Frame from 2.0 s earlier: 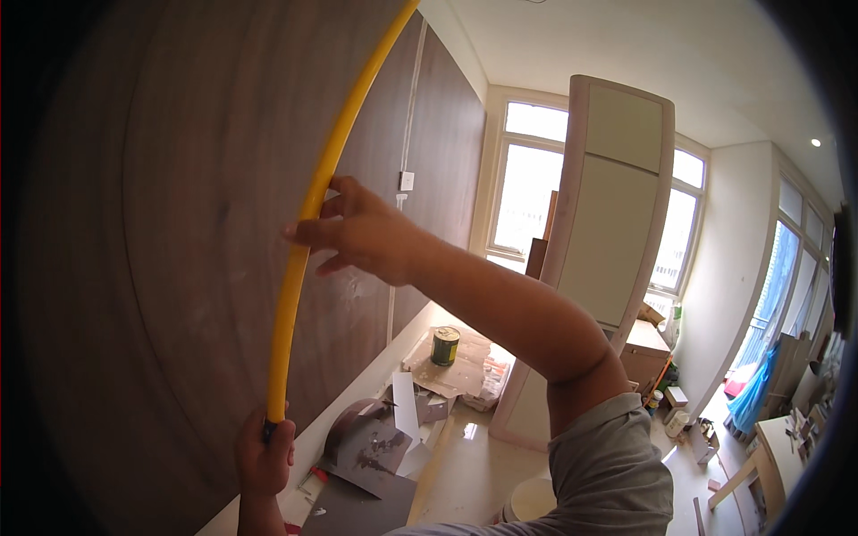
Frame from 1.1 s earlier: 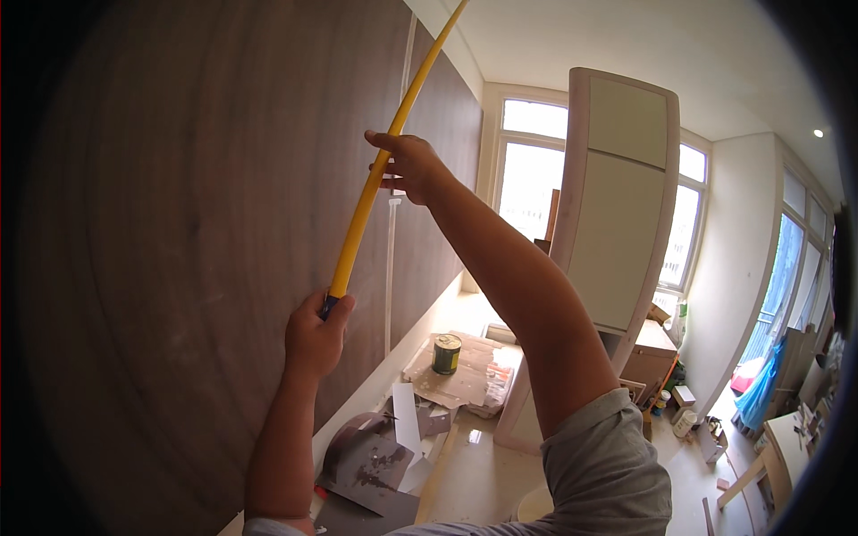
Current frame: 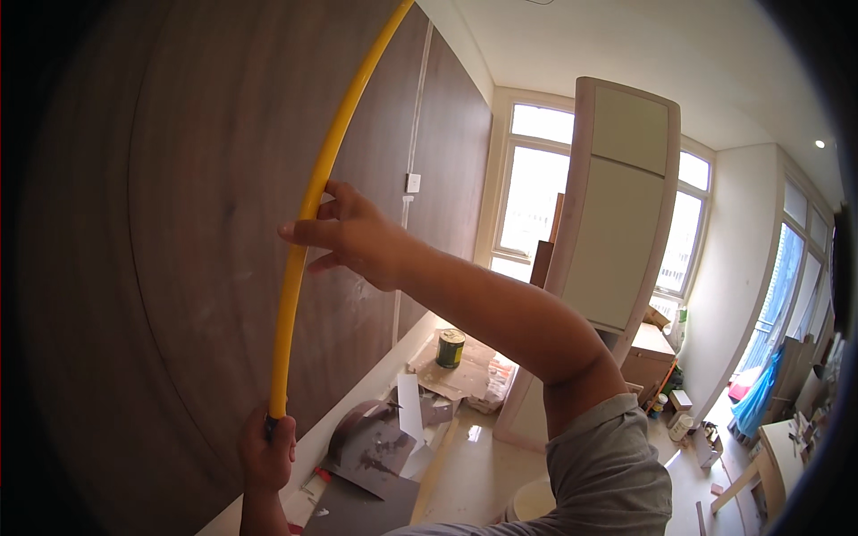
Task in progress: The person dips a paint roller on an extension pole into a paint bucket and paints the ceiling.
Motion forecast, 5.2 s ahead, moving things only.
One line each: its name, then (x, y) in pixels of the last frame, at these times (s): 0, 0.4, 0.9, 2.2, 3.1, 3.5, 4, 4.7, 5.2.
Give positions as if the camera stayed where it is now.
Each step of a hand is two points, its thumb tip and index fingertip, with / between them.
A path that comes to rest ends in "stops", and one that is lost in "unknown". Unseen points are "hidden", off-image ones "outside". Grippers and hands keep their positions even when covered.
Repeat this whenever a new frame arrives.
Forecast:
paint roller on yellow extension pole: (334, 139) (374, 116) (405, 116) (352, 136) (437, 125) (408, 140) (350, 153) (435, 110) (444, 124)
left hand: (290, 414)/(286, 401) (312, 324)/(311, 324) (354, 265)/(352, 270) (288, 425)/(290, 415) (388, 275)/(386, 281) (350, 355)/(348, 351) (296, 454)/(296, 436) (371, 311)/(368, 313) (394, 287)/(389, 286)
right hand: (283, 227)/(315, 193) (333, 149)/(344, 156) (375, 125)/(380, 139) (297, 214)/(331, 181) (408, 133)/(413, 145) (368, 178)/(389, 171) (291, 273)/(339, 203) (399, 124)/(405, 139) (414, 134)/(419, 145)

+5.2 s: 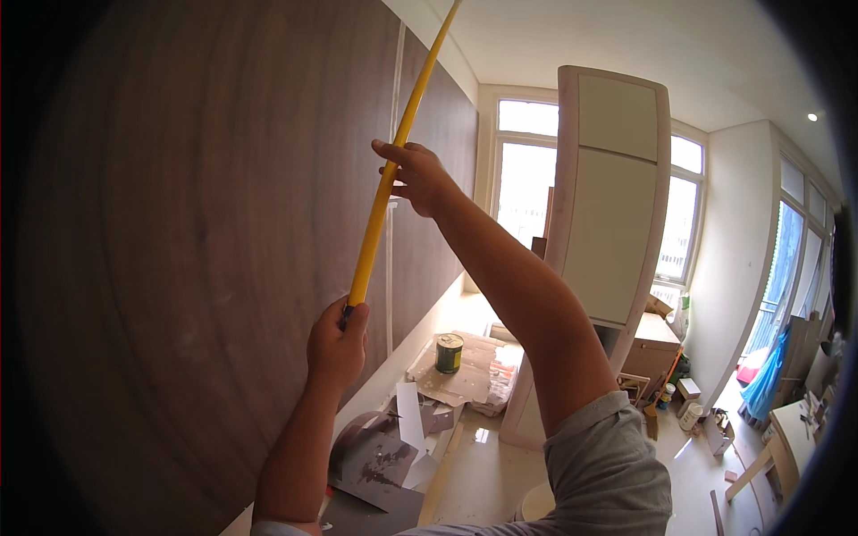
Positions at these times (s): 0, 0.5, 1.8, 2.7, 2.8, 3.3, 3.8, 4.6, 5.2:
paint roller on yellow extension pole: (406, 126) (346, 169) (522, 521) outside outside outside outside outside outside
left hand: (365, 304)/(362, 302) (320, 441)/(320, 424) outside outside outside outside outside outside outside
right hand: (374, 139)/(386, 150) (295, 268)/(343, 208) (505, 527)/(496, 535) outside outside outside outside outside outside

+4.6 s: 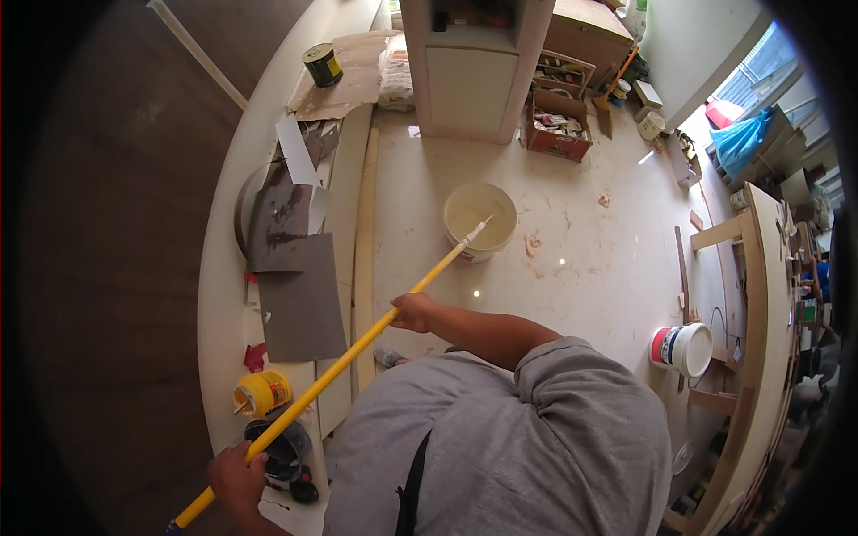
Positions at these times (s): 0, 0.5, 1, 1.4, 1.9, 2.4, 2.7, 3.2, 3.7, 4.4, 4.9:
paint roller on yellow extension pole: (385, 322) (378, 332) (373, 338) (330, 281) (119, 84) hidden hidden hidden hidden hidden hidden
left hand: (259, 456)/(243, 444) (259, 470)/(244, 460) (252, 483)/(236, 476) (266, 492)/(262, 490) (324, 420)/(324, 422) (196, 367)/(189, 352) (130, 336)/(127, 321) unknown
right hand: (391, 296)/(392, 301) (384, 309)/(385, 313) (373, 321)/(375, 326) (308, 284)/(312, 285) (68, 136)/(82, 111) unknown

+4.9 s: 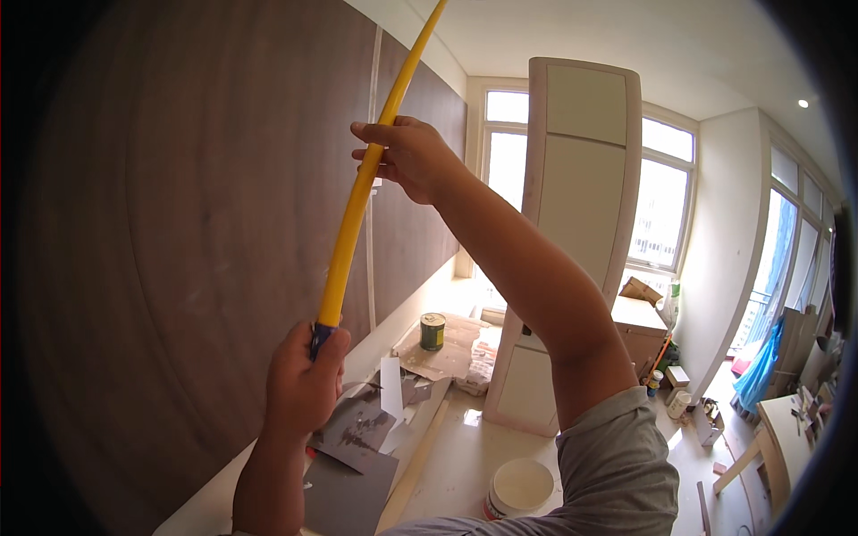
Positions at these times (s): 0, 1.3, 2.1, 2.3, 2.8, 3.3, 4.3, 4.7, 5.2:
paint roller on yellow extension pole: (389, 114) (331, 184) (362, 113) (379, 111) (361, 126) (273, 175) (401, 115) (431, 111) (390, 151)
left hand: (340, 330)/(341, 330) (309, 461)/(308, 441) (315, 293)/(319, 293) (338, 256)/(339, 264) (321, 289)/(325, 293) (249, 429)/(254, 411) (353, 298)/(357, 306) (397, 243)/(398, 255) (351, 375)/(357, 378)
right hand: (352, 123)/(366, 126) (279, 284)/(329, 220) (323, 134)/(338, 141) (345, 120)/(356, 131) (323, 152)/(347, 148) (225, 272)/(280, 190) (368, 129)/(382, 132) (403, 110)/(410, 119) (352, 195)/(384, 170)

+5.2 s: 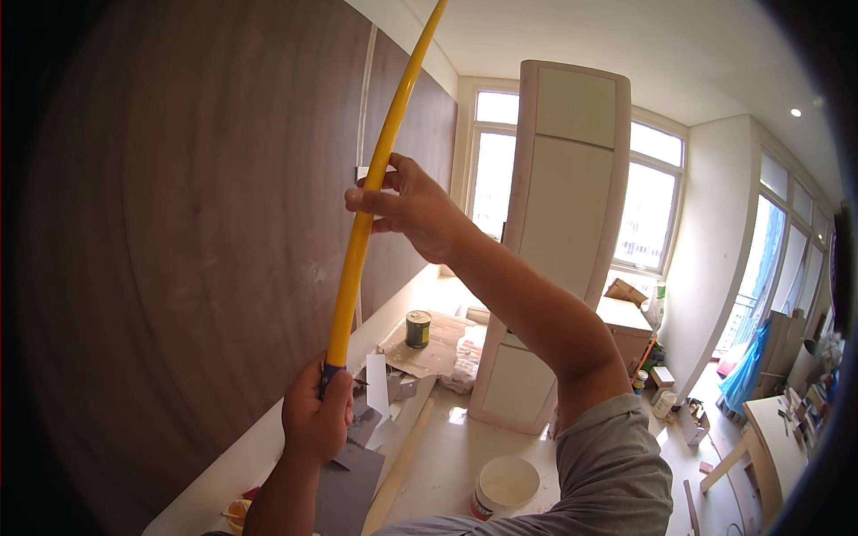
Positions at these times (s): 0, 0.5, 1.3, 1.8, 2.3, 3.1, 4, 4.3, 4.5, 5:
paint roller on yellow extension pole: (383, 147) (303, 187) (337, 120) (362, 119) (344, 136) (295, 198) (450, 470) (457, 482) (464, 486) (462, 500)
left hand: (341, 365)/(347, 369) (283, 468)/(285, 442) (287, 279)/(294, 289) (320, 247)/(324, 254) (300, 298)/(309, 300) (282, 480)/(276, 462) outside outside outside/(350, 535) outside
right hand: (346, 189)/(376, 166) (251, 303)/(309, 219) (300, 140)/(321, 140) (332, 133)/(344, 138) (311, 161)/(333, 150) (246, 282)/(290, 224) (464, 450)/(463, 449) (522, 425)/(514, 432) (538, 421)/(526, 430) (464, 492)/(461, 498)

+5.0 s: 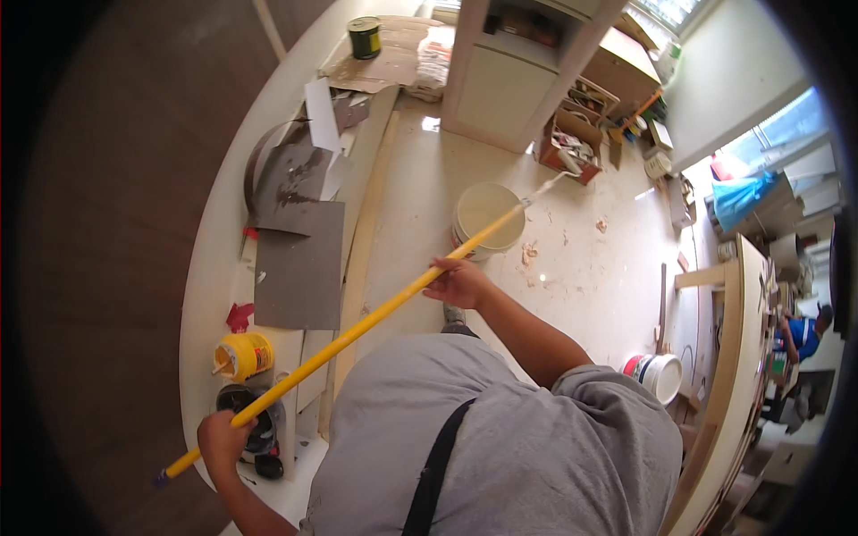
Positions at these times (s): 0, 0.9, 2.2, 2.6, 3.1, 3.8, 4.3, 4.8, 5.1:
paint roller on yellow extension pole: (432, 275) (426, 276) (419, 308) (415, 334) (403, 310) hidden hidden hidden hidden
left hand: (254, 420)/(236, 424) (324, 369)/(305, 355) (289, 454)/(272, 445) (290, 479)/(276, 475) (290, 493)/(281, 489) (336, 436)/(327, 430) (278, 431)/(228, 397) (212, 313)/(138, 239) (215, 154)/(157, 67)
right hand: (436, 255)/(432, 264) (421, 267)/(418, 273) (412, 290)/(411, 296) (409, 313)/(407, 317) (388, 289)/(390, 287) unknown

